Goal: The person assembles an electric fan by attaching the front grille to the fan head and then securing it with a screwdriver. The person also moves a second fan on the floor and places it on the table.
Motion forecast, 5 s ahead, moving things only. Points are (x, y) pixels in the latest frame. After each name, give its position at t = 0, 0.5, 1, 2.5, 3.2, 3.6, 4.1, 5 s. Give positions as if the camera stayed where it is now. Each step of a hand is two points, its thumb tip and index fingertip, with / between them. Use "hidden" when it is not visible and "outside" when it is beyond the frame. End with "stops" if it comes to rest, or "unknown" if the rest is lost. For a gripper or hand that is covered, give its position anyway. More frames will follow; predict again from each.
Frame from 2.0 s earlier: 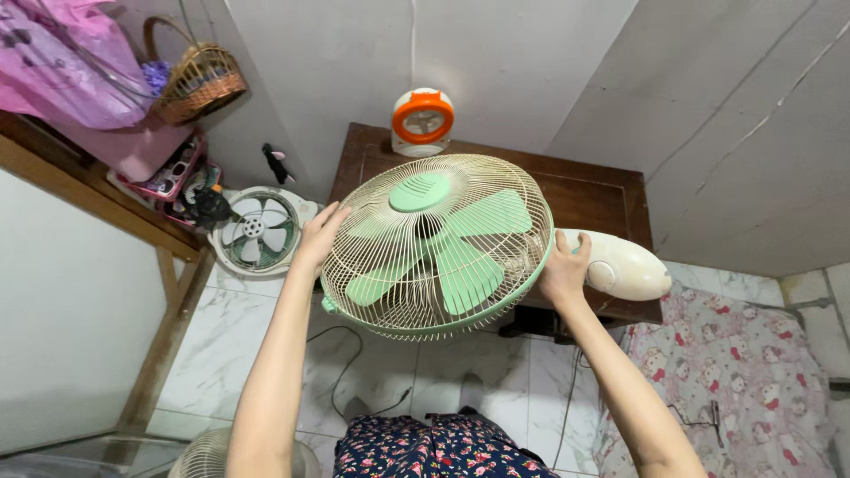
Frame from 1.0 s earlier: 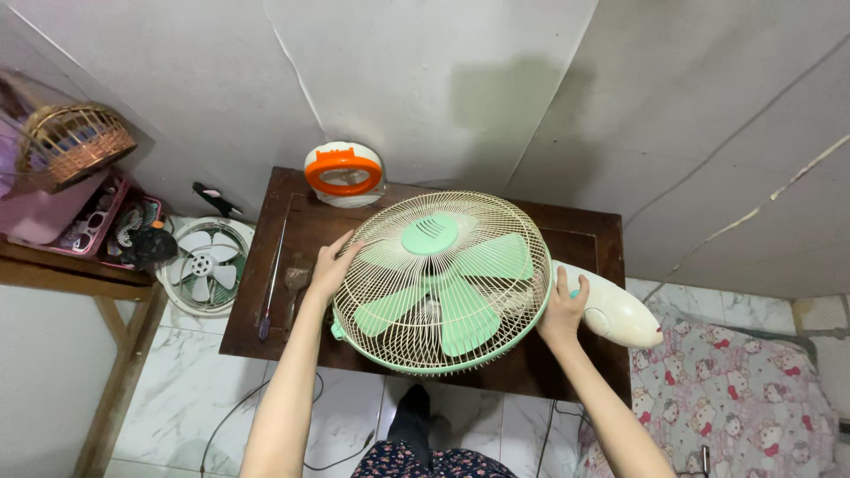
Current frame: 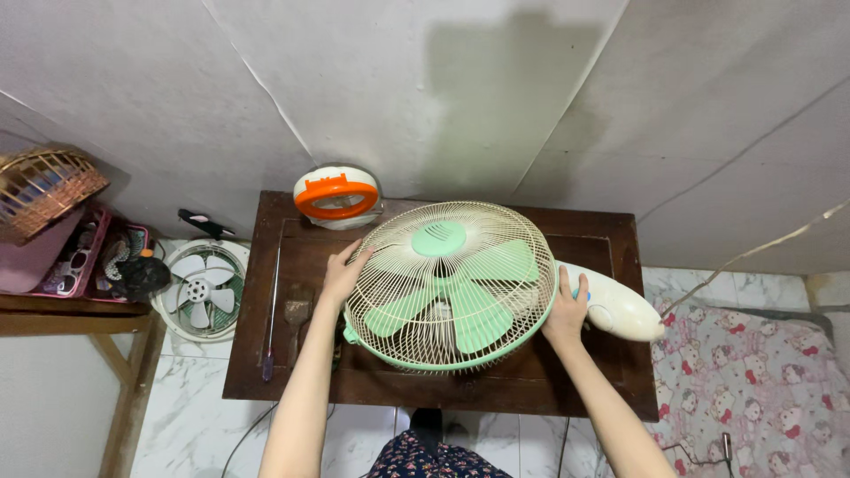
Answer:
green and white electric fan: (456, 287) (461, 280) (462, 275) (459, 277) (475, 293) (477, 296) (475, 305) (483, 285)
left hand: (371, 250)/(361, 241) (384, 246)/(362, 239) (390, 240)/(364, 236) (385, 243)/(355, 243) (405, 286)/(372, 248) (408, 303)/(362, 263) (403, 320)/(351, 276) (397, 288)/(367, 268)
right hand: (541, 296)/(541, 280) (536, 287)/(539, 266) (533, 286)/(532, 268) (526, 233)/(528, 245) (556, 301)/(587, 267) (550, 319)/(592, 279) (545, 348)/(598, 296) (560, 300)/(592, 271)

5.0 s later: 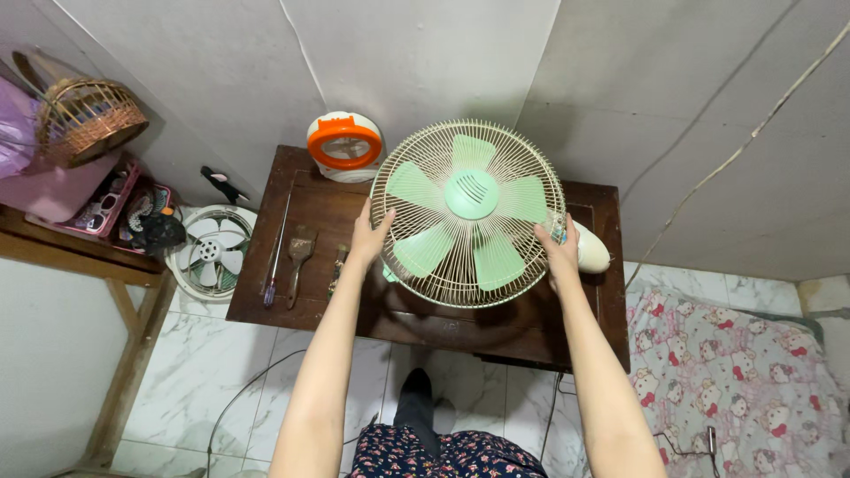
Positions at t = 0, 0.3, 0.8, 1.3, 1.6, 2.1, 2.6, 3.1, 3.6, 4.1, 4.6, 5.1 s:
green and white electric fan: (470, 215) (469, 210) (469, 210) (462, 210) (460, 205) (462, 220) (461, 223) (463, 226) (461, 223) (449, 217) stops
left hand: (394, 212)/(369, 197) (390, 207)/(372, 194) (390, 208)/(375, 198) (379, 206)/(369, 199) (376, 197)/(367, 190) (376, 202)/(374, 203) (374, 207)/(377, 211) (369, 216)/(372, 217) (361, 232)/(369, 223) (357, 253)/(369, 242) (300, 292)/(291, 271) (213, 288)/(206, 266)
right hand: (535, 227)/(566, 211) (536, 217)/(565, 207) (538, 213)/(559, 205) (528, 191)/(539, 190) (524, 176)/(535, 184) (531, 176)/(527, 190) (528, 175)/(523, 188) (529, 183)/(544, 186) (503, 225)/(531, 200) (448, 288)/(458, 247) (371, 312)/(359, 282) (295, 296)/(292, 273)

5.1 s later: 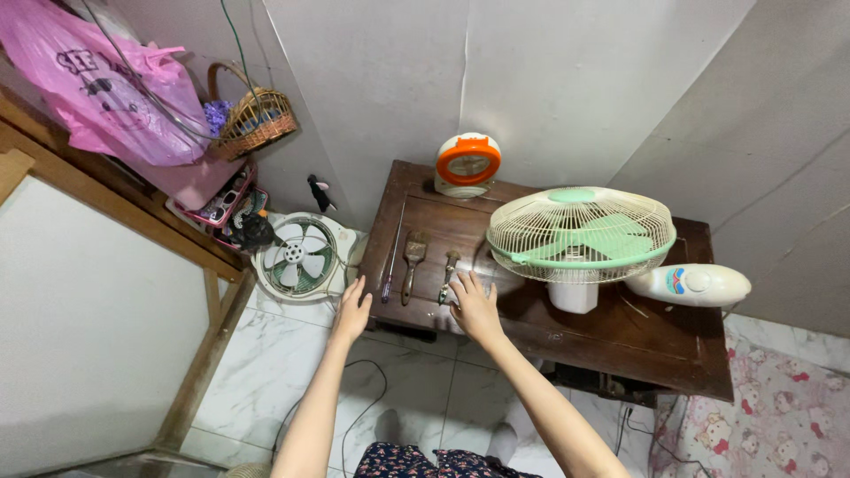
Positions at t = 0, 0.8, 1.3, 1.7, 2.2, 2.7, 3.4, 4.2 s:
long screwdriver with purple handle: (393, 258) (393, 258) (402, 257) (409, 250) (441, 259) (514, 285) (604, 292) (618, 286)
left hand: (370, 295)/(362, 275) (367, 297)/(367, 271) (367, 303)/(367, 277) (364, 296)/(366, 270) (381, 291)/(387, 261) (450, 290)/(451, 257) (537, 304)/(551, 292) (547, 305)/(551, 291)
right hand: (453, 308)/(452, 286) (404, 291)/(406, 275) (388, 294)/(400, 287) (404, 281)/(417, 281) (457, 271)/(463, 269) (551, 285)/(548, 285) (673, 289)/(663, 288) (689, 283)/(672, 282)

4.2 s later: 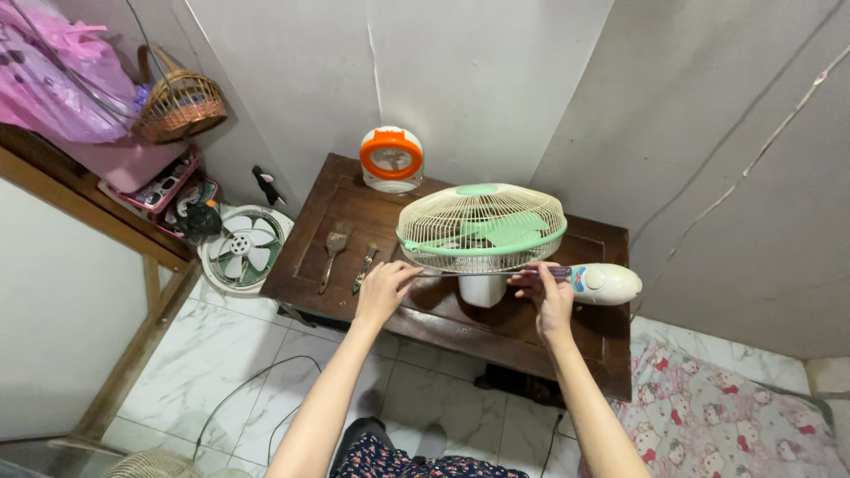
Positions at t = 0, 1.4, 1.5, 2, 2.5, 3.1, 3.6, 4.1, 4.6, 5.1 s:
left hand: (415, 282)/(419, 269) (403, 280)/(399, 248) stops
right hand: (544, 266)/(533, 266) (542, 257)/(537, 257) (541, 258)/(536, 258) (536, 261)/(531, 258) (524, 278)/(521, 271) (515, 289)/(514, 280) (517, 293)/(516, 291) (519, 300)/(518, 280) (521, 300)/(517, 281) (507, 287)/(519, 291)

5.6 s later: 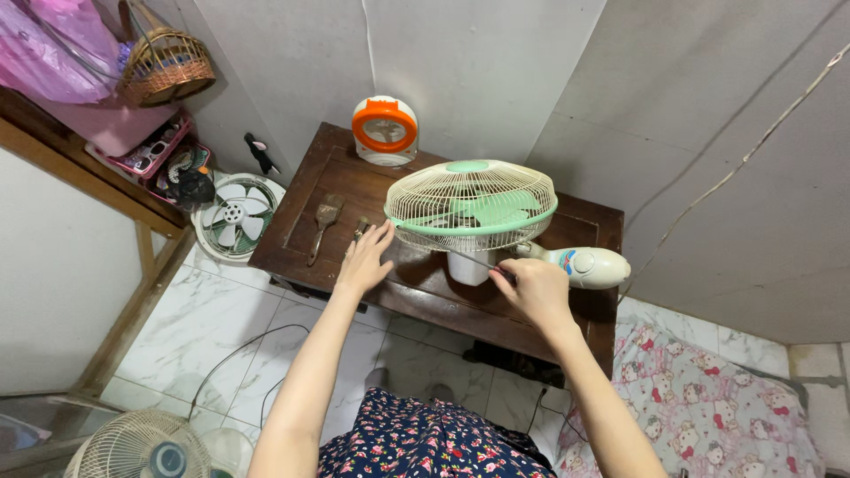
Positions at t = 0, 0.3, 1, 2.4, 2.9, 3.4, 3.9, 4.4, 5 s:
right hand: (492, 272)/(501, 268) (499, 275)/(507, 268) (494, 266)/(512, 274) (495, 275)/(511, 283) (499, 283)/(507, 269) (496, 280)/(506, 277) (491, 282)/(489, 280) (510, 267)/(510, 266) (491, 276)/(509, 273)

